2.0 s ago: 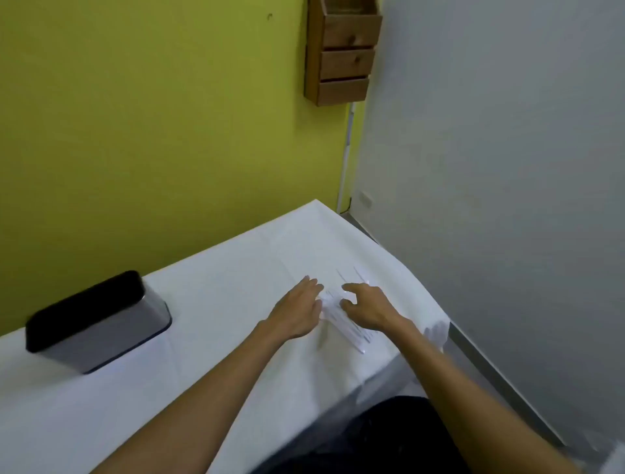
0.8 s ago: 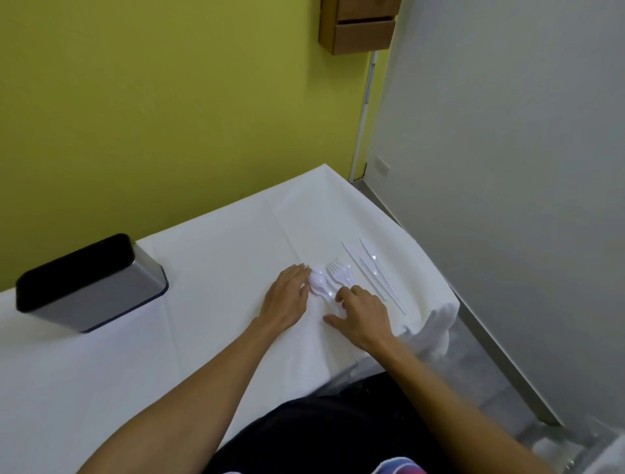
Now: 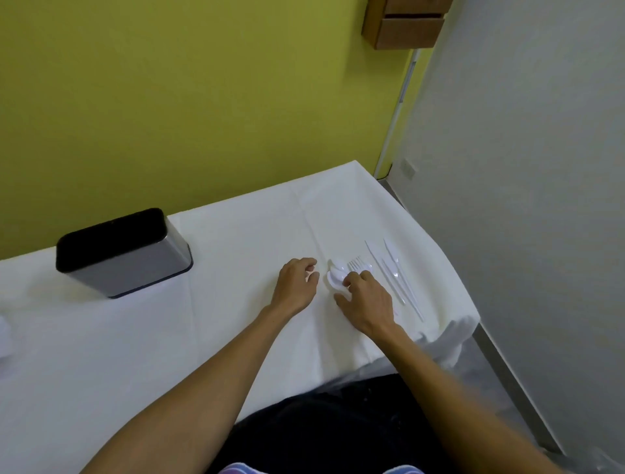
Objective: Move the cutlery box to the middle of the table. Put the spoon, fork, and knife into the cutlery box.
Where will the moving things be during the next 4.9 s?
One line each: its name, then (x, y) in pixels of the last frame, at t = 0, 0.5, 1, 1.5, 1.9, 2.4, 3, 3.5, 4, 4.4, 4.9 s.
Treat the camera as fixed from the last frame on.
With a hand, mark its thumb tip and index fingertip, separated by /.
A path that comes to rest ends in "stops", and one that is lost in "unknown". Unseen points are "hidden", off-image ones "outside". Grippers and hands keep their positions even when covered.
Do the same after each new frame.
black and steel cutlery box: (124, 253) (124, 255) (137, 264) (164, 318) (154, 323) stops
bunch of white plastic spoons: (338, 280) (330, 289) (330, 289) (330, 289) (330, 289) (336, 297) (328, 286) (306, 303) (312, 283) (281, 283) (105, 290)
left hand: (313, 272)/(312, 261) (134, 250)/(137, 229) (92, 283)/(79, 273) (119, 357)/(111, 347) (193, 306)/(193, 276) (325, 305)/(321, 294) (330, 278)/(323, 283) (308, 288)/(309, 274) (313, 262)/(311, 265) (264, 255)/(266, 248) (73, 227)/(81, 258)
right hand: (337, 293)/(347, 282) (206, 263)/(203, 234) (153, 259)/(152, 256) (194, 331)/(190, 325) (224, 322)/(216, 300) (352, 314)/(356, 297) (329, 307)/(338, 310) (349, 300)/(354, 308) (326, 299)/(333, 306) (317, 294)/(302, 297) (185, 276)/(172, 266)

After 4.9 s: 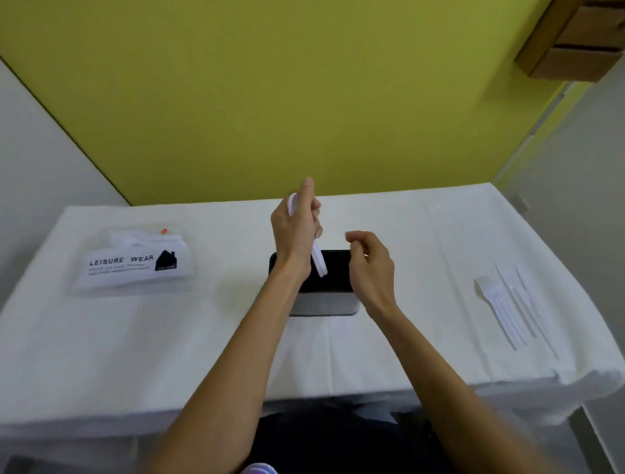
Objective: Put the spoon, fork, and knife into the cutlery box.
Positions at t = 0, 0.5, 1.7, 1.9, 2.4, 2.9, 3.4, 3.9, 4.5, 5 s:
black and steel cutlery box: (320, 285) (305, 281) (318, 279) stops
bunch of white plastic spoons: (310, 238) (275, 252) (273, 261) stops
bunch of white plastic forks: (501, 310) (501, 310) (499, 301) (499, 304) (452, 300) (456, 293) (457, 258) (327, 224) (306, 244) (313, 277)
left hand: (310, 183)/(313, 208) (287, 235)/(282, 257) (465, 303)/(470, 301) (470, 301)/(469, 304) (450, 281)/(458, 282) (468, 254)/(463, 271) (463, 215)/(468, 232) (325, 182)/(327, 205) (321, 227)/(321, 228) (370, 222)/(374, 219)
right hand: (361, 245)/(348, 235) (328, 265)/(325, 251) (512, 327)/(517, 325) (505, 326)/(511, 331) (499, 311)/(513, 320) (481, 298)/(477, 308) (459, 287)/(455, 283) (380, 250)/(368, 240) (350, 267)/(343, 243) (374, 259)/(372, 238)

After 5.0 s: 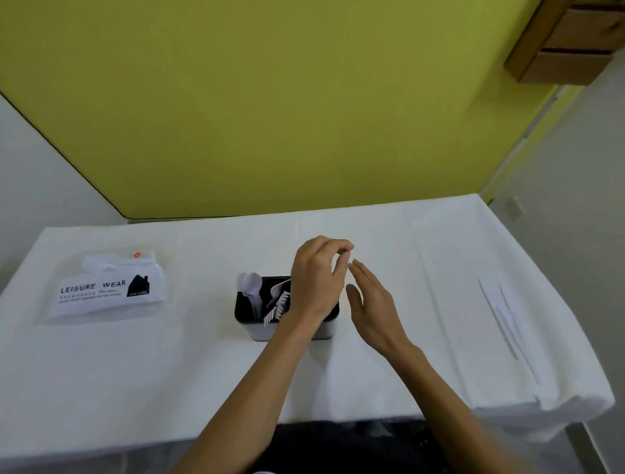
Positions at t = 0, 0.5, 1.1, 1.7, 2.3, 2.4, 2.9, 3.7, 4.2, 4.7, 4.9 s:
bunch of white plastic forks: (277, 304) (277, 304) (277, 304) (277, 304) (277, 304) (277, 304) (277, 304) (277, 304) (284, 301) (280, 293) (282, 284)
bunch of white plastic knives: (508, 324) (508, 324) (511, 323) (452, 305) (416, 282) (396, 274) (294, 266) (302, 285) stops
left hand: (344, 251)/(348, 247) (462, 310)/(468, 310) (474, 319)/(470, 322) (441, 257)/(455, 273) (393, 217)/(408, 250) (379, 210)/(384, 246) (278, 210)/(277, 244) (300, 262)/(300, 253) (273, 321)/(292, 280) (295, 295)/(287, 288) (282, 279)/(281, 274)
right hand: (351, 286)/(350, 263) (501, 331)/(510, 316) (519, 354)/(528, 362) (468, 324)/(467, 331) (442, 286)/(423, 289) (414, 279)/(396, 280) (334, 287)/(327, 271) (334, 287)/(329, 271) (328, 288)/(321, 289) (324, 288)/(313, 283) (324, 287)/(312, 283)

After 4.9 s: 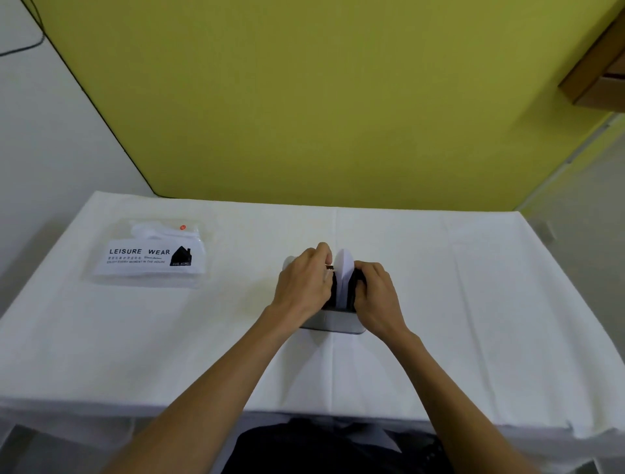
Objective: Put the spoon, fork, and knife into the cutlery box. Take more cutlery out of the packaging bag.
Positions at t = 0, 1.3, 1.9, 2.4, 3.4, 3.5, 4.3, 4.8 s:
bunch of white plastic forks: (327, 272) (322, 267) (329, 286) (333, 280) (316, 277) stops
clear printed packaging bag: (152, 251) (152, 251) (152, 251) (152, 251) (152, 251) (152, 251) (151, 257) (162, 221)
bundle of assorted white plastic cutlery: (159, 238) (159, 238) (159, 238) (159, 238) (159, 238) (159, 238) (151, 246) (151, 217)
left hand: (326, 268)/(326, 263) (308, 272)/(317, 257) (313, 292)/(335, 251) (323, 281)/(326, 255) (302, 235)/(303, 211) (283, 226)/(282, 204) (132, 275)/(138, 286) (142, 218)/(169, 223)
right hand: (364, 282)/(351, 276) (364, 286)/(349, 273) (368, 274)/(352, 267) (365, 278)/(351, 271) (364, 243)/(345, 217) (327, 228)/(310, 207) (171, 254)/(187, 264) (171, 260)/(160, 232)

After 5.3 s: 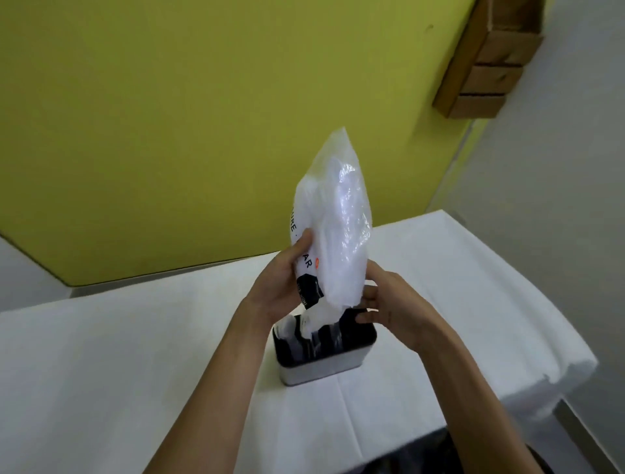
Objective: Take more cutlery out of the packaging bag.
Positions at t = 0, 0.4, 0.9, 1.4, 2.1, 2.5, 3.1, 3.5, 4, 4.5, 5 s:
clear printed packaging bag: (332, 225) (436, 252) (457, 300) (445, 305) (468, 300) (476, 313) (477, 298) (478, 296) (488, 291) (471, 301) (454, 303)
bundle of assorted white plastic cutlery: (332, 233) (423, 248) (459, 297) (459, 297) (459, 297) (459, 297) (459, 297) (459, 297) (459, 297) (459, 297) (453, 295)
left hand: (311, 237)/(336, 241) (405, 248)/(403, 250) (418, 295)/(404, 272) (478, 312)/(468, 304) (533, 332)/(537, 334) (518, 289)/(517, 292) (493, 228)/(481, 225) (509, 273)/(498, 282) (513, 257)/(499, 267) (433, 273)/(434, 279) (418, 280)/(407, 298)
right hand: (354, 262)/(335, 282) (480, 278)/(492, 289) (494, 310)/(500, 322) (516, 323)/(512, 321) (532, 345)/(529, 352) (532, 339)/(533, 349) (535, 333)/(544, 343) (545, 307)/(539, 319) (548, 283)/(553, 271) (477, 309)/(467, 312) (449, 309)/(459, 314)

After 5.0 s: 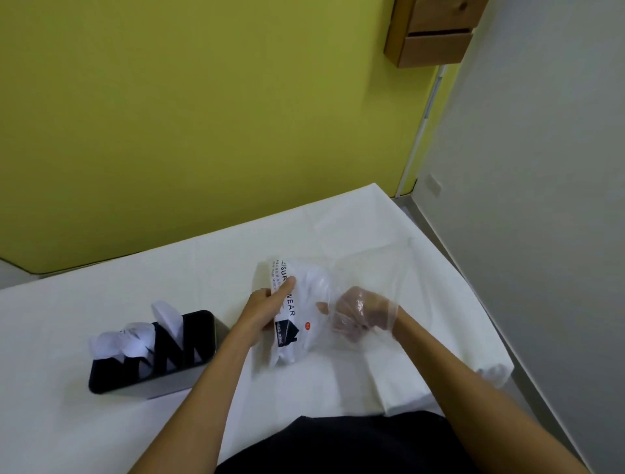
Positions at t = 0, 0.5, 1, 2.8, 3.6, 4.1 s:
clear printed packaging bag: (337, 303) (341, 295) (348, 295) (320, 277) (328, 269) (325, 277)
bundle of assorted white plastic cutlery: (311, 301) (321, 288) (318, 286) (348, 295) (400, 291) (393, 286)
left hand: (295, 278)/(291, 297) (300, 270)/(301, 275) (308, 275)/(292, 266) (278, 271)/(265, 250) (275, 260)/(262, 237) (270, 271)/(259, 253)
right hand: (322, 313)/(337, 318) (337, 295)/(328, 299) (320, 281)/(316, 286) (339, 272)/(334, 277) (390, 296)/(393, 293) (374, 290)/(380, 288)

